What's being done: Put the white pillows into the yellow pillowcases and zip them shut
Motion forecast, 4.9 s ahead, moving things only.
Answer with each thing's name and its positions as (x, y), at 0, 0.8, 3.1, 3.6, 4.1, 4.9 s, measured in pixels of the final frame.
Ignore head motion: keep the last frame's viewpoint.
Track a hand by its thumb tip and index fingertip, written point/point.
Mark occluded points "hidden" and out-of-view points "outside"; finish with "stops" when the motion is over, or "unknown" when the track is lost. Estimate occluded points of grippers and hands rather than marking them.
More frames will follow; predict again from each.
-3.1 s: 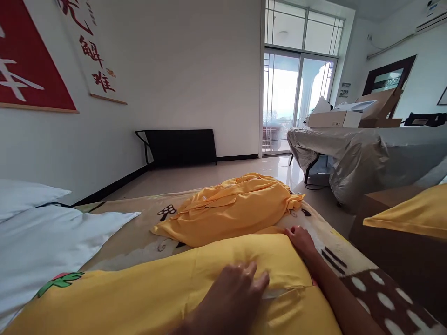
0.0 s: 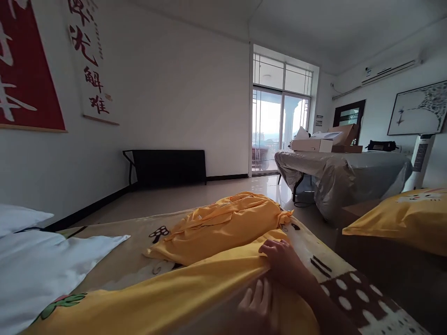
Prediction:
white pillow in yellow pillowcase: (192, 298) (187, 316) (193, 308) (191, 311) (197, 307) (196, 307)
left hand: (270, 307)/(271, 291) (273, 308)/(272, 302) unknown
right hand: (268, 265)/(263, 262) (266, 258)/(257, 248) (285, 246)/(271, 234) (285, 244)/(278, 240) (285, 245)/(276, 237) (285, 245)/(276, 235)

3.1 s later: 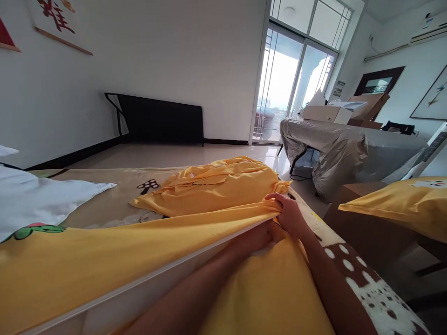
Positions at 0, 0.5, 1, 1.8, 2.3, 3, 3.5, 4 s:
right hand: (279, 215)/(265, 201) (279, 213)/(271, 208) (280, 214)/(270, 204) (279, 213)/(271, 203) (277, 218)/(265, 205) (280, 214)/(268, 206) stops

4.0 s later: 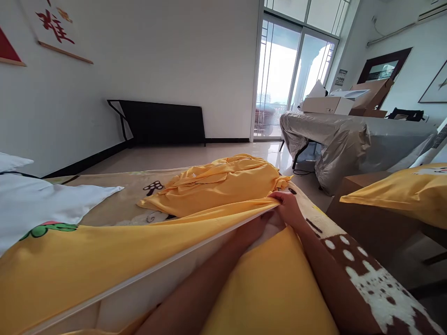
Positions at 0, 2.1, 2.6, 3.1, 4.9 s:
white pillow in yellow pillowcase: (168, 262) (163, 265) (167, 262) (173, 265) outside
right hand: (275, 207)/(265, 203) (270, 215)/(261, 209) (270, 220)/(265, 222) (282, 202)/(280, 210) (423, 135)/(410, 172)

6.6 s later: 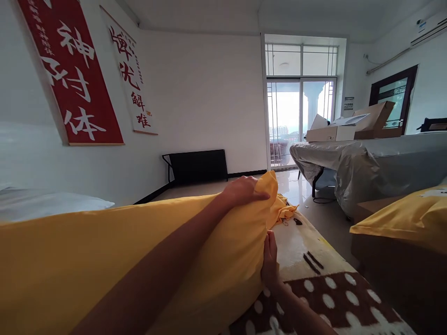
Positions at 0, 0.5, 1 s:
left hand: (272, 195)/(258, 196) (263, 174)/(242, 182) (233, 141)/(208, 146)

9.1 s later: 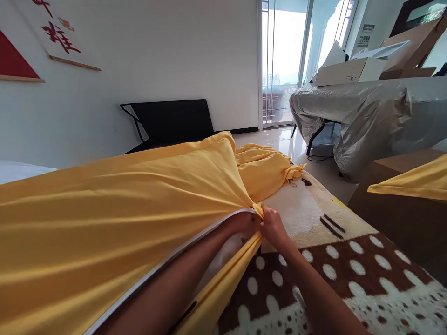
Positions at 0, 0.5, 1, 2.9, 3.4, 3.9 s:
white pillow in yellow pillowcase: (140, 233) (140, 231) (135, 233) (135, 237) (136, 238) (116, 243)
right hand: (266, 223)/(260, 218) (261, 219)/(258, 212) (261, 218)/(255, 214) (252, 213)/(251, 217) (250, 213)/(249, 215) (253, 209)/(246, 212)

